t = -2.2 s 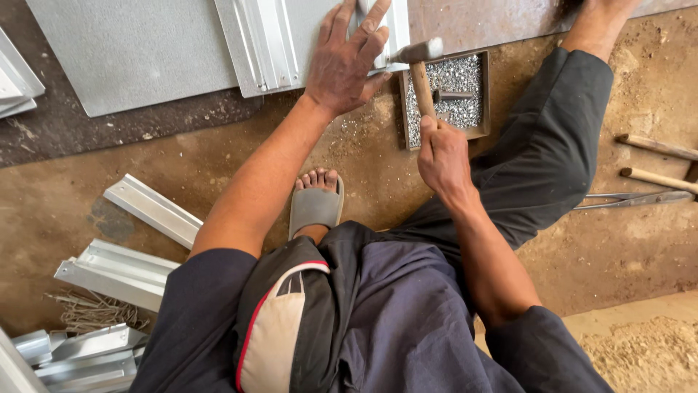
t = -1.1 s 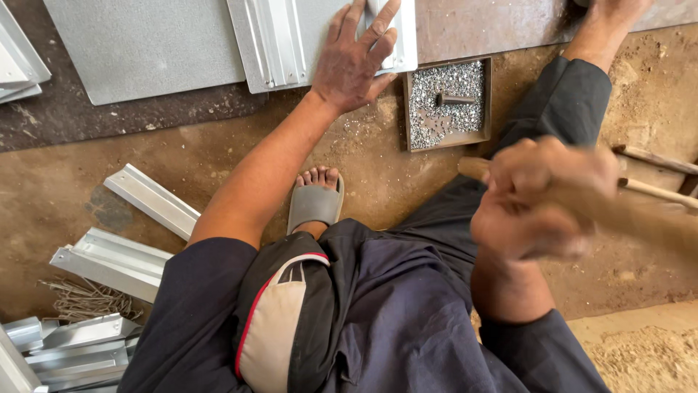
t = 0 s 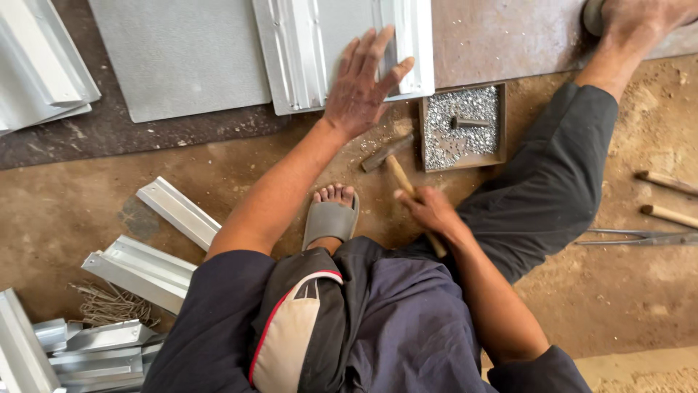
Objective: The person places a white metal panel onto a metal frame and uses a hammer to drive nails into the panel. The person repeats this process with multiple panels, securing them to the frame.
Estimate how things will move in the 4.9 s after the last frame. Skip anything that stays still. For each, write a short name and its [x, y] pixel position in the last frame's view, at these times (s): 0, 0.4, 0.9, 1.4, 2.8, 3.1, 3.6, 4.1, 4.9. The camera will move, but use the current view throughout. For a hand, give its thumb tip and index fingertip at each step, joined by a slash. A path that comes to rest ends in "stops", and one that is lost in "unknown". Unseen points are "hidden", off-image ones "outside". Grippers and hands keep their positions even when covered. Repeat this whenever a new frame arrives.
wooden-handled hammer: [404, 183] [408, 188] [408, 188] [408, 188] [408, 188] [406, 178] [434, 138] [436, 130] [418, 127]
metal panel with two riveted channels: [342, 49] [348, 54] [362, 66] [368, 68] [370, 67] [365, 67] [360, 74] [358, 67] [359, 65]
left hand: [392, 93]/[407, 60] [369, 94]/[386, 71] [386, 104]/[399, 69] [373, 85]/[399, 68] [367, 94]/[398, 70] [367, 93]/[399, 68] [374, 96]/[401, 64] [372, 88]/[402, 64] [368, 88]/[403, 65]
right hand: [398, 194]/[411, 206] [430, 156]/[433, 155] [439, 138]/[437, 139] [404, 121]/[406, 115] [431, 96]/[426, 103] [388, 193]/[405, 178] [435, 159]/[432, 182] [434, 157]/[432, 178] [429, 149]/[428, 170]

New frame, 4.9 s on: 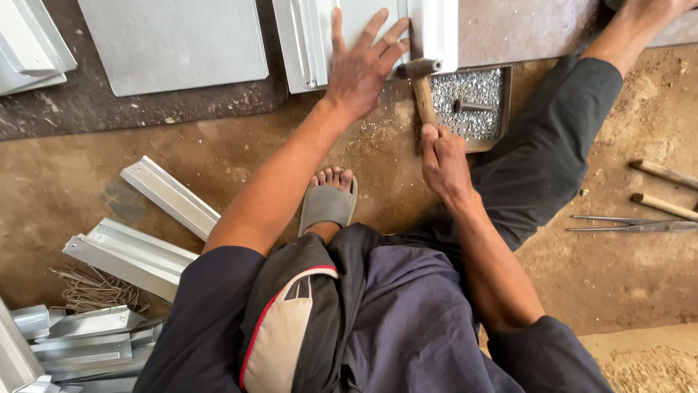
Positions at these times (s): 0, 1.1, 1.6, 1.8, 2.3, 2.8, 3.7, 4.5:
wooden-handled hammer: [426, 107] [404, 167] [405, 163] [408, 166] [408, 167] [407, 168] [401, 162] [404, 169]
metal panel with two riveted channels: [366, 38] [362, 23] [177, 48] [115, 56] outside outside stops
flat square metal panel: [174, 42] [174, 42] [174, 42] [174, 42] [174, 42] [177, 34] outside [377, 20]
left hand: [369, 66]/[407, 42] [357, 45]/[378, 23] unknown
right hand: [434, 132]/[431, 154] [393, 178]/[407, 193] [401, 177]/[414, 189] [402, 179]/[418, 190] [403, 181]/[418, 192] [399, 179]/[414, 187] [395, 173]/[411, 177] [402, 194]/[421, 188]

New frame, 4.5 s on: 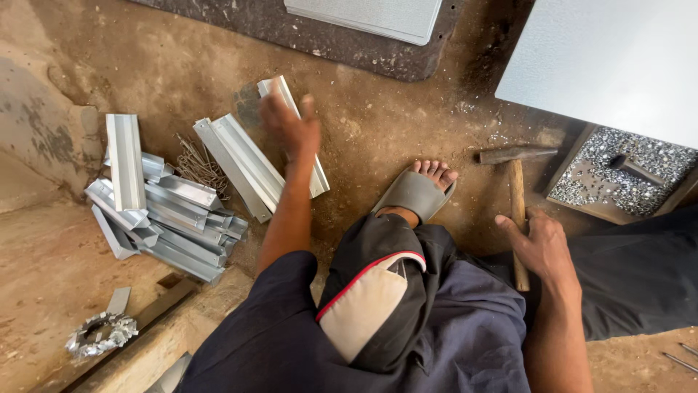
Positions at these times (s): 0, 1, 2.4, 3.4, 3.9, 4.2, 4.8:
flat square metal panel: [616, 60] [616, 60] outside outside outside outside outside
folded metal channel: [294, 136] outside [642, 50] outside [647, 40] [641, 45] outside
left hand: [312, 93]/[282, 75] outside [633, 23]/[638, 6] [644, 13]/outside [635, 28]/outside [630, 31]/outside [633, 23]/outside
right hand: [499, 221]/[521, 224] [531, 192]/[550, 179] [577, 110]/[606, 83] [586, 107]/[615, 77] [587, 113]/[584, 106] [585, 115]/[585, 99] [584, 111]/[593, 85]

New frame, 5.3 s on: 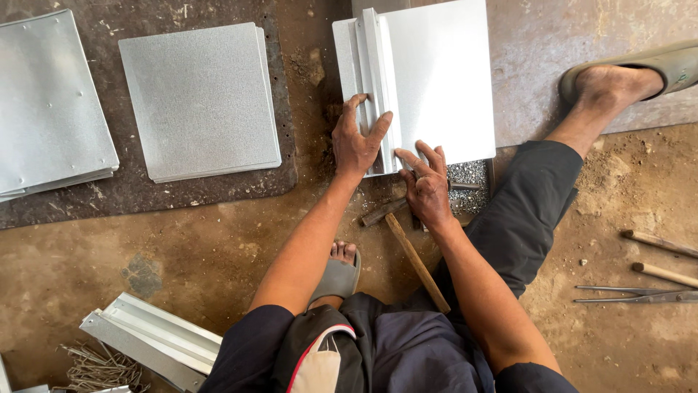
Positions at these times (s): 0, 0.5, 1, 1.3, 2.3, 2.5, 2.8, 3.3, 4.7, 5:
flat square metal panel: [419, 85] [425, 122] [430, 133] [428, 135] [417, 91] [425, 79] [423, 81] [423, 82] [436, 143] [429, 142]
folded metal channel: [376, 92] [379, 116] [380, 123] [379, 124] [383, 86] [385, 84] [385, 88] [385, 87] [387, 132] [382, 129]
left hand: [389, 118]/[363, 96] [389, 123]/[356, 95] [391, 164]/[391, 164] [390, 162]/[390, 163] [389, 164]/[391, 161] [391, 164]/[392, 160] [394, 166]/[391, 160] [393, 166]/[392, 158] [403, 167]/[395, 158] [397, 166]/[392, 163]
right hand: [401, 171]/[394, 156] [403, 172]/[396, 161] [402, 171]/[395, 163] [401, 168]/[395, 162] [432, 207]/[435, 210] [436, 204]/[437, 209] [434, 208]/[436, 210] [408, 186]/[408, 182] [421, 171]/[420, 166] [424, 164]/[430, 185]

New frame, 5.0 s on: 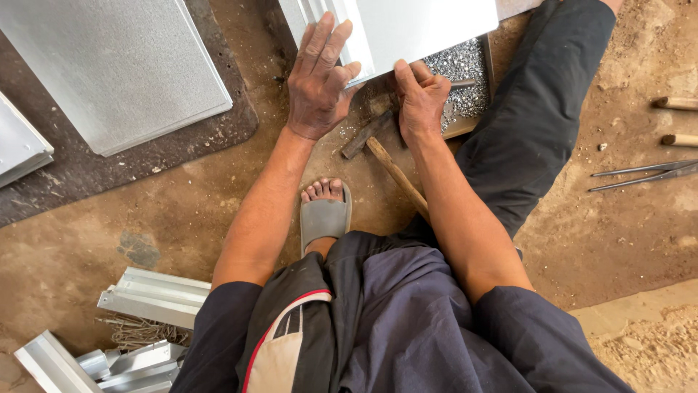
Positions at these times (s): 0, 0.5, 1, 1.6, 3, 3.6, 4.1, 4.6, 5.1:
wooden-handled hammer: [392, 169] [392, 169] [409, 175] [417, 110] [450, 131] [425, 99] [438, 134] [397, 171] [397, 171]
flat square metal panel: [398, 28] [399, 23] outside outside [404, 26] [400, 12] [400, 15] outside outside
folded metal channel: [333, 24] [330, 17] outside [332, 3] [343, 38] [332, 21] [331, 24] outside outside
left hand: [364, 71]/[354, 69] [368, 78]/[355, 70] [359, 71]/[355, 64] [363, 70]/[359, 67] [360, 75]/[360, 65] [362, 70]/[360, 65] [362, 65]/[357, 58] outside outside
right hand: [398, 61]/[409, 88] [400, 69]/[399, 85] [409, 196]/[417, 197] [423, 136]/[427, 155] [431, 149]/[422, 169] [427, 135]/[432, 161] [438, 154]/[441, 188] [424, 126]/[430, 131] [424, 117]/[422, 115]

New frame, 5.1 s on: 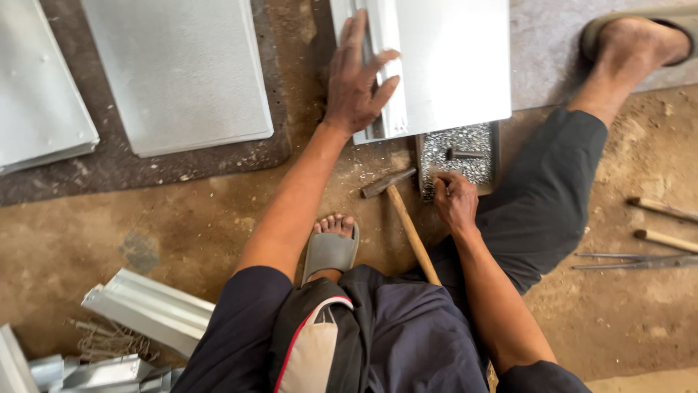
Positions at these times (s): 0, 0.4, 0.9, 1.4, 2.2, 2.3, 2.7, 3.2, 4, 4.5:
wooden-handled hammer: [407, 222] [407, 222] [407, 222] [407, 222] [407, 222] [409, 226] [413, 220] [417, 178] [432, 185] [426, 167]
flat square metal panel: [428, 60] [417, 40] [427, 87] [428, 101] [427, 103] [431, 101] [438, 89] [437, 66] [448, 99] [448, 94]
folded metal channel: [382, 55] [375, 43] [385, 84] [390, 101] [389, 101] [388, 99] [391, 90] [393, 68] [397, 104] [398, 97]
left hand: [387, 71]/[385, 53] [366, 84]/[355, 75] [366, 84]/[351, 69] [373, 73]/[354, 49] [371, 77]/[352, 55] [370, 80]/[354, 61] [369, 78]/[352, 66] [372, 77]/[359, 69] [381, 76]/[367, 86] [374, 79]/[365, 76]
right hand: [437, 180]/[435, 177] [443, 175]/[439, 170] [390, 162]/[391, 158] [384, 141]/[384, 137] [393, 171]/[395, 169] [392, 204]/[404, 207] [412, 231]/[411, 237] [422, 195]/[422, 212] [422, 196]/[424, 206] [432, 200]/[422, 216]

